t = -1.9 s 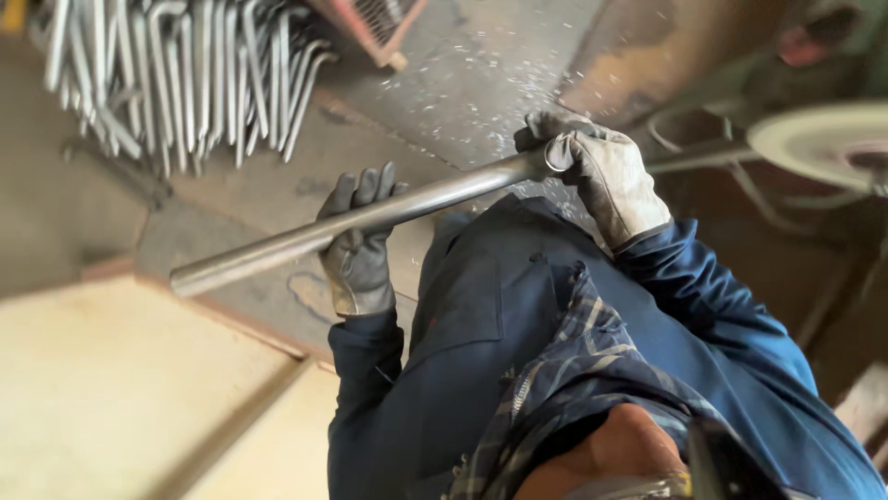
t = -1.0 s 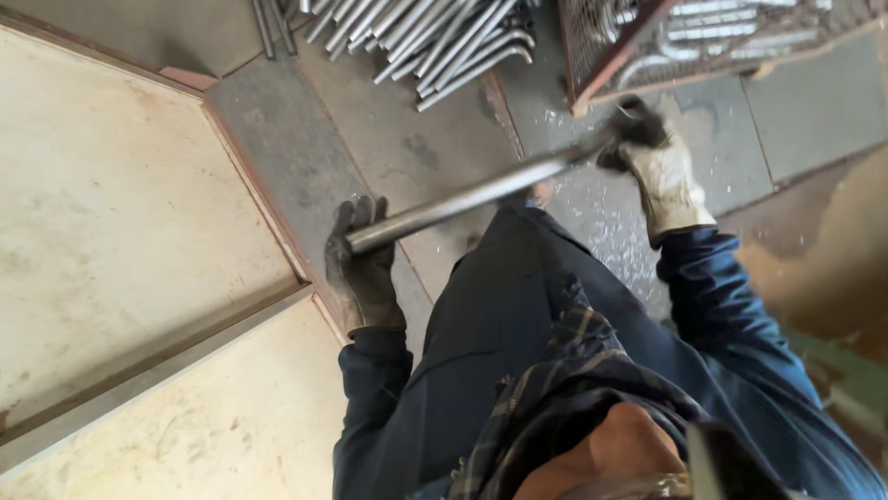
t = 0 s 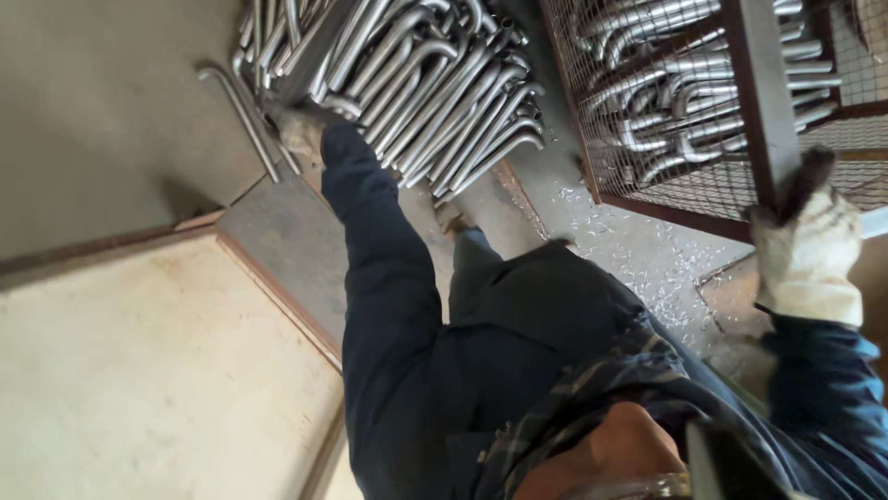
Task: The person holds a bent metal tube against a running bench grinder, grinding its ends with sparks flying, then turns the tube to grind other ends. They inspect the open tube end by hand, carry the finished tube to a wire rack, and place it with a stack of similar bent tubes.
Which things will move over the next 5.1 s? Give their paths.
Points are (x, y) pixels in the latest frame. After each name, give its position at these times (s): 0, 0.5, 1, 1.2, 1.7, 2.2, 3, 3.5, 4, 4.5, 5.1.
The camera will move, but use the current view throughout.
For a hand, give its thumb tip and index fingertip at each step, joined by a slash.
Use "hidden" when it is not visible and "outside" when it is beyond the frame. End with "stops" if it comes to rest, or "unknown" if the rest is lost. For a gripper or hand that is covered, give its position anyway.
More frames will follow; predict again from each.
bent steel tube: (319, 49) (318, 17) (336, 12) (336, 12) (336, 12) (336, 12) (336, 12) (336, 12) hidden hidden hidden
bent steel tube: hidden hidden hidden hidden hidden hidden outside outside (771, 152) (817, 357) (540, 484)
left hand: (257, 87)/(257, 90) (222, 1)/(245, 13) (305, 16)/(305, 24) outside outside outside outside outside outside outside outside

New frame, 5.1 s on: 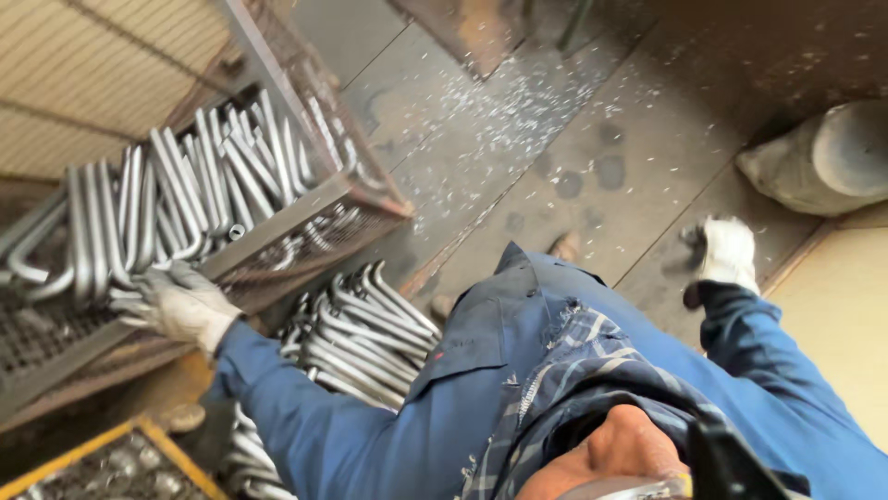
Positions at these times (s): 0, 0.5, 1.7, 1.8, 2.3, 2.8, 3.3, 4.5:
bent steel tube: (692, 250) (670, 163) outside outside outside outside outside outside
left hand: (177, 247)/(143, 254) (470, 159)/(461, 125) (563, 46)/(545, 19) (564, 54)/(543, 27) (553, 47)/(535, 21) (543, 30)/(525, 8) (549, 27)/(528, 7) (548, 5)/outside
right hand: (679, 287)/(683, 237) (703, 158)/(701, 136) outside outside outside outside outside outside

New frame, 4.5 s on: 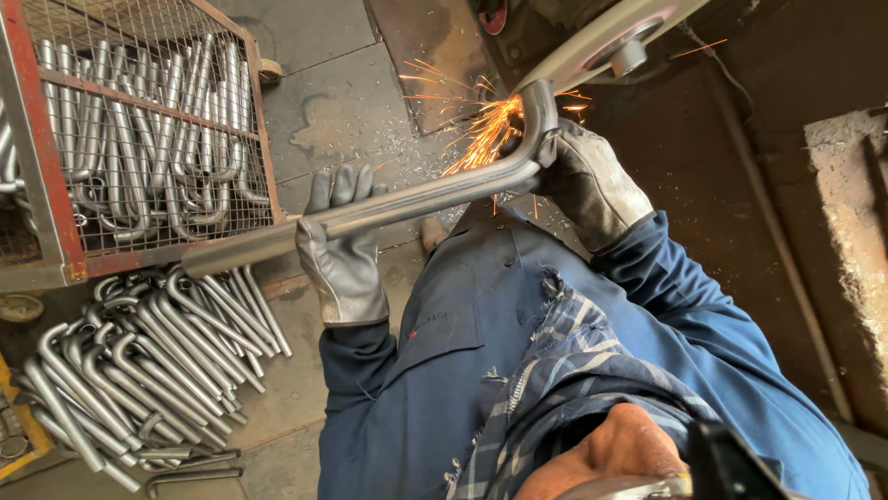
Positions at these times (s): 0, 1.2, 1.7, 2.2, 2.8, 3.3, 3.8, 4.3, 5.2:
bent steel tube: (393, 208) (391, 203) (381, 213) (376, 192) (372, 198) (391, 203) (370, 198) (362, 194) (335, 191)
left hand: (300, 224)/(321, 176) (297, 220)/(321, 173) (286, 222)/(310, 175) (281, 195)/(310, 148) (281, 206)/(303, 159) (299, 214)/(323, 172) (278, 203)/(303, 157) (272, 194)/(299, 150) (238, 187)/(271, 137)
right hand: (543, 129)/(518, 140) (535, 157)/(525, 157) (537, 153)/(521, 155) (532, 144)/(515, 136) (538, 132)/(513, 144) (532, 130)/(516, 130) (533, 132)/(511, 145) (537, 137)/(513, 150) (502, 170)/(501, 157)

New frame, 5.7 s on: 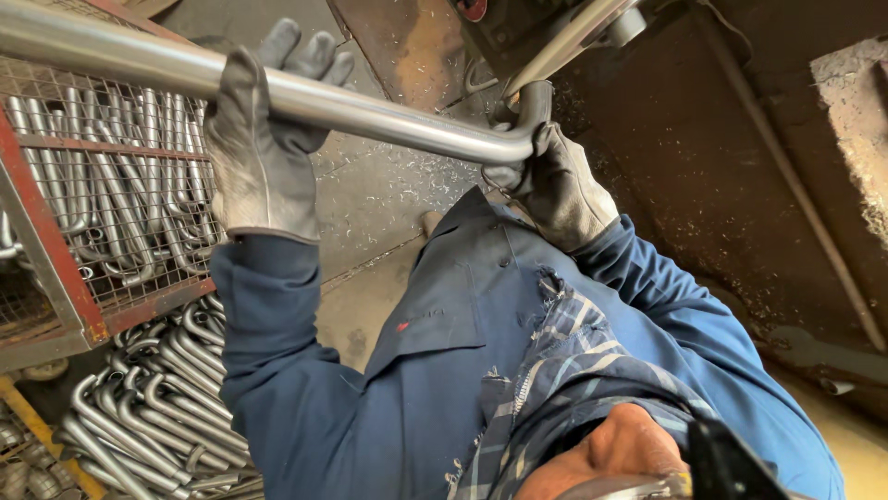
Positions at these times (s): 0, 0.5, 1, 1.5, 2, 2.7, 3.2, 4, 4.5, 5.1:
bent steel tube: (326, 106) (322, 136) (318, 187) (416, 206) (414, 220) (519, 162) (545, 170) (511, 161) (616, 186) (666, 170)
left hand: (232, 62)/(285, 36) (222, 94)/(280, 75) (203, 181)/(257, 142) (314, 215)/(345, 184) (322, 240)/(347, 212) (466, 181)/(469, 146) (529, 136)/(537, 127) (535, 159)/(527, 125) (522, 128)/(575, 118) (499, 127)/(559, 127)
right hand: (491, 174)/(505, 137) (504, 157)/(500, 138) (498, 145)/(479, 135) (541, 136)/(519, 144) (507, 194)/(511, 180) (499, 183)/(495, 144) (530, 158)/(554, 127) (509, 181)/(521, 141) (680, 183)/(639, 165) (738, 159)/(725, 155)

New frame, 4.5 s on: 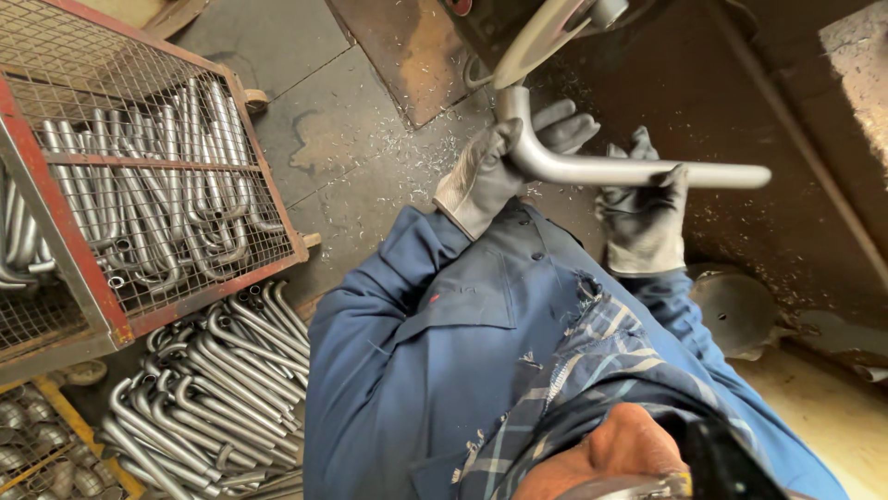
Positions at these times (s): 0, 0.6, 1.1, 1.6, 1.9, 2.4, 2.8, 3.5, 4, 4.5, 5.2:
bent steel tube: (617, 171) (665, 150) (665, 139) (667, 132) (658, 127) (542, 171) (446, 186) (425, 187) (437, 166) (425, 165) (432, 170)
left hand: (514, 117)/(570, 104) (492, 118)/(556, 115) (493, 112)/(540, 95) (498, 115)/(542, 103) (487, 114)/(537, 101) (543, 181)/(552, 152) (444, 247)/(457, 215) (323, 187)/(341, 157) (334, 152)/(362, 131) (329, 154)/(359, 133) (340, 156)/(367, 135)
right hand: (687, 164)/(643, 149) (742, 134)/(727, 132) (745, 121)/(730, 99) (762, 114)/(753, 91) (761, 93)/(745, 77) (571, 171)/(563, 151) (526, 204)/(517, 182) (524, 151)/(503, 125) (518, 132)/(510, 130) (511, 135)/(503, 140) (516, 134)/(511, 134)

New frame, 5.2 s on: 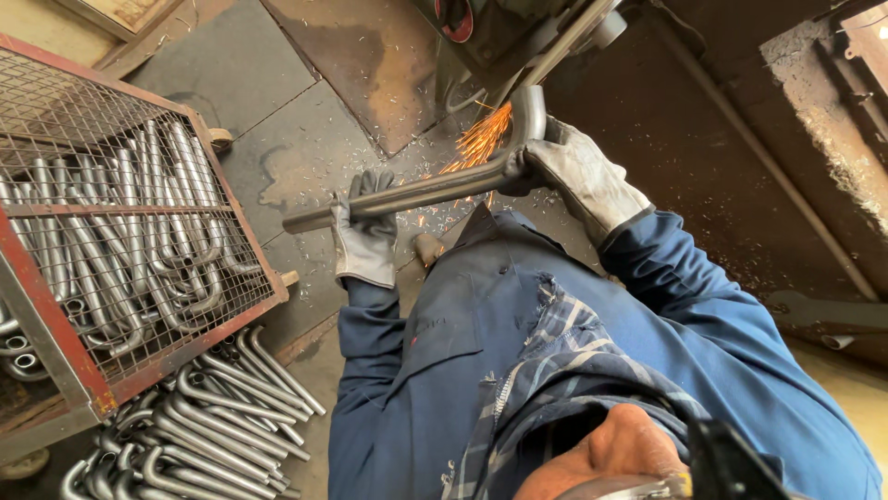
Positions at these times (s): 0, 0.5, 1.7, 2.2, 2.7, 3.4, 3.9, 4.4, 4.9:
bent steel tube: (433, 192) (425, 195) (389, 218) (363, 229) (437, 219) (369, 236) (379, 267) (384, 267) (395, 268)
left hand: (333, 186)/(357, 164) (324, 198)/(341, 173) (285, 236)/(290, 200) (265, 248)/(269, 210) (336, 251)/(353, 222) (320, 254)/(315, 208) (367, 283)/(335, 240) (365, 271)/(340, 231) (386, 278)/(353, 243)
right hand: (523, 150)/(513, 151) (527, 152)/(514, 145) (527, 136)/(502, 129) (508, 154)/(484, 145) (554, 144)/(537, 148) (498, 189)/(458, 143) (525, 193)/(490, 163) (544, 177)/(527, 128) (568, 189)/(550, 171)

